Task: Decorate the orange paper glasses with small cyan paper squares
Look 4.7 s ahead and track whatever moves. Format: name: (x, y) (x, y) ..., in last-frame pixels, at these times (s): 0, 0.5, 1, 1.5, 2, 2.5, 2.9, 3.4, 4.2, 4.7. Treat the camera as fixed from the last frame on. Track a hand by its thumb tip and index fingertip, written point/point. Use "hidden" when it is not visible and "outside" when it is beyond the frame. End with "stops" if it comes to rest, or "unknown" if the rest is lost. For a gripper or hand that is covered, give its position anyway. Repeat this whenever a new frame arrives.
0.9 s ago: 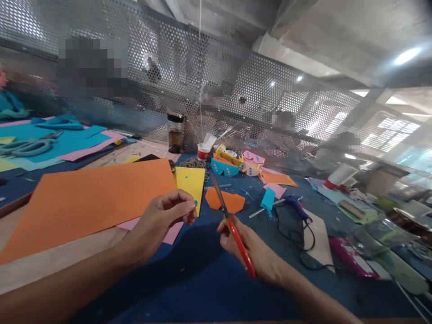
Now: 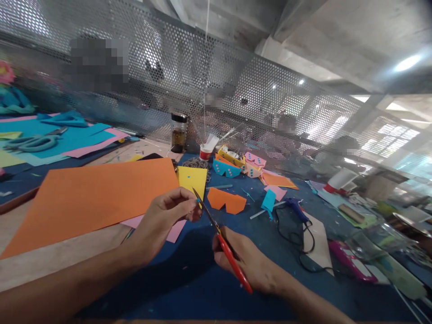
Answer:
red and yellow handled scissors: (218, 231) (219, 233) (219, 234) (219, 234) (219, 235) (220, 235) (220, 235) (219, 235) (219, 235) (229, 217)
small cyan paper pieces: (200, 206) (199, 207) (199, 208) (200, 208) (199, 208) (200, 208) (199, 208) (199, 207) (199, 207) (209, 221)
left hand: (200, 202)/(196, 208) (201, 203)/(197, 209) (199, 205)/(196, 210) (200, 205)/(196, 210) (200, 206)/(196, 211) (200, 206)/(196, 211) (200, 205)/(196, 211) (201, 205)/(196, 211) (200, 206)/(196, 212) (211, 220)/(205, 226)
right hand: (218, 255)/(218, 253) (218, 254)/(219, 254) (220, 255)/(219, 253) (220, 253)/(224, 256) (221, 256)/(225, 258) (222, 257)/(227, 259) (222, 259)/(227, 259) (223, 259)/(227, 261) (222, 258)/(226, 261) (218, 237)/(222, 240)

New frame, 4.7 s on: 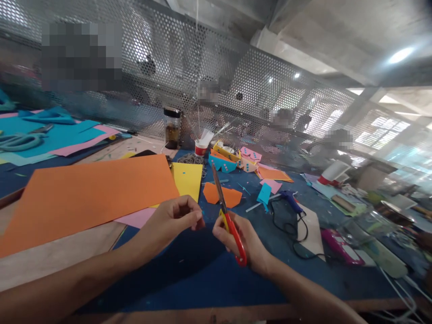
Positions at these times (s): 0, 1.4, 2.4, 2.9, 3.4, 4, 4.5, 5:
red and yellow handled scissors: (224, 211) (227, 210) (215, 219) (226, 209) stops
small cyan paper pieces: (203, 215) (213, 230) (210, 235) (215, 235) (213, 232) stops
left hand: (205, 213)/(200, 219) (214, 235)/(210, 233) (213, 242)/(207, 242) (220, 237)/(212, 240) (216, 236)/(208, 238) (217, 238)/(210, 236) (219, 233)/(211, 237) (219, 230)/(212, 237)
right hand: (212, 230)/(217, 233) (213, 232)/(218, 232) (208, 245)/(214, 241) (213, 232)/(218, 235) stops

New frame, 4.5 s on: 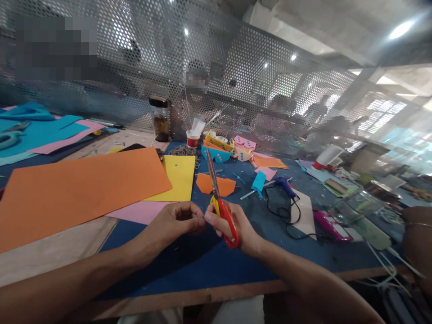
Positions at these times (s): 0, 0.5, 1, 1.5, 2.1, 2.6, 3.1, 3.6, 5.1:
red and yellow handled scissors: (217, 197) (217, 197) (216, 198) (209, 212) (210, 214) (211, 214) (211, 214) (212, 214) (219, 200)
small cyan paper pieces: (204, 217) (205, 217) (203, 214) (185, 192) (183, 192) (183, 192) (184, 192) (185, 193) (196, 201)
left hand: (210, 220)/(203, 225) (209, 217)/(203, 224) (204, 214)/(198, 220) (185, 188)/(181, 194) (186, 189)/(182, 192) (187, 189)/(183, 194) (187, 189)/(183, 193) (187, 189)/(181, 196) (197, 200)/(198, 204)
right hand: (203, 217)/(208, 220) (202, 217)/(208, 220) (205, 221)/(210, 221) (207, 228)/(218, 226) (210, 227)/(215, 227) (212, 225)/(215, 227) (215, 226)/(217, 228) (218, 225)/(217, 226) (216, 212)/(221, 217)

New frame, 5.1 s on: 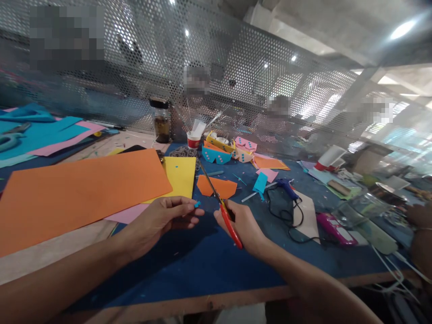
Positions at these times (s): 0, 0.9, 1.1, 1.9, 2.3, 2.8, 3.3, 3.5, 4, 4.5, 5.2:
red and yellow handled scissors: (220, 202) (219, 203) (219, 203) (219, 203) (219, 203) (220, 203) (220, 201) (220, 201) (222, 198) (222, 195) (239, 180)
small cyan paper pieces: (197, 204) (198, 205) (198, 205) (199, 207) (199, 207) (199, 209) (200, 213) (202, 219) stops
left hand: (198, 204)/(198, 207) (200, 206)/(198, 211) (201, 206)/(198, 211) (201, 208)/(198, 209) (202, 210)/(197, 210) (202, 208)/(198, 212) (203, 208)/(198, 213) (203, 211)/(195, 213) (198, 207)/(191, 208) (193, 201)/(188, 202) (196, 218)/(205, 218)
right hand: (217, 215)/(223, 221) (216, 216)/(222, 221) (216, 216)/(222, 221) (216, 218)/(222, 221) (216, 216)/(223, 221) (216, 216)/(224, 222) (217, 216)/(226, 221) (218, 216)/(227, 220) (223, 211)/(232, 215) (222, 207)/(230, 212) (241, 189)/(242, 191)

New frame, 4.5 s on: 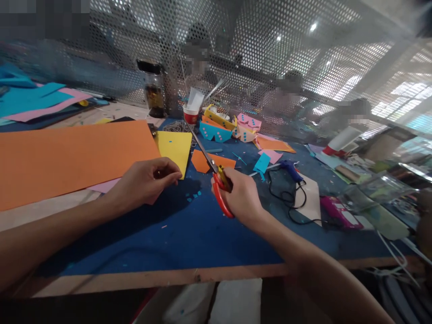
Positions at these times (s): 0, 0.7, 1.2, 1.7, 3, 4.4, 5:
red and yellow handled scissors: (216, 170) (238, 156) (241, 155) (243, 154) (248, 151) (242, 154) (240, 157)
left hand: (184, 175)/(180, 177) (187, 193)/(197, 194) (180, 193)/(196, 196) (176, 192)/(193, 194) (185, 188)/(192, 184) (190, 196)/(198, 193) (189, 194)/(195, 191)
right hand: (216, 183)/(224, 189) (239, 165)/(240, 168) (243, 166)/(243, 168) (242, 165)/(245, 169) (247, 160)/(248, 162) (243, 163)/(242, 163) (240, 166)/(239, 162)

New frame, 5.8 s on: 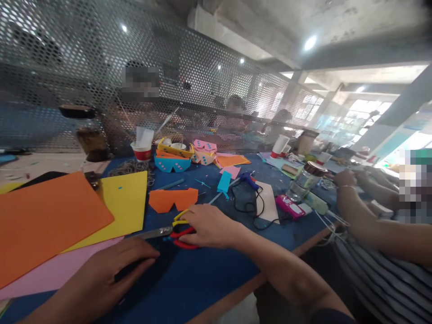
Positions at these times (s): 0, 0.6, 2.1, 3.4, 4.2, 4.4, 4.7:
cyan paper strip: (224, 183) (225, 182) (125, 240) (96, 248) (104, 238) (107, 233) (102, 235)
left hand: (149, 264)/(159, 259) (151, 263)/(161, 258) (142, 230)/(140, 249) (141, 233)/(142, 235) (144, 231)/(135, 250) (144, 229)/(135, 249) (144, 236)/(139, 250)
right hand: (178, 241)/(177, 225) (227, 183)/(229, 183) (168, 222)/(163, 221) (156, 219)/(166, 220) (162, 227)/(165, 234) stops

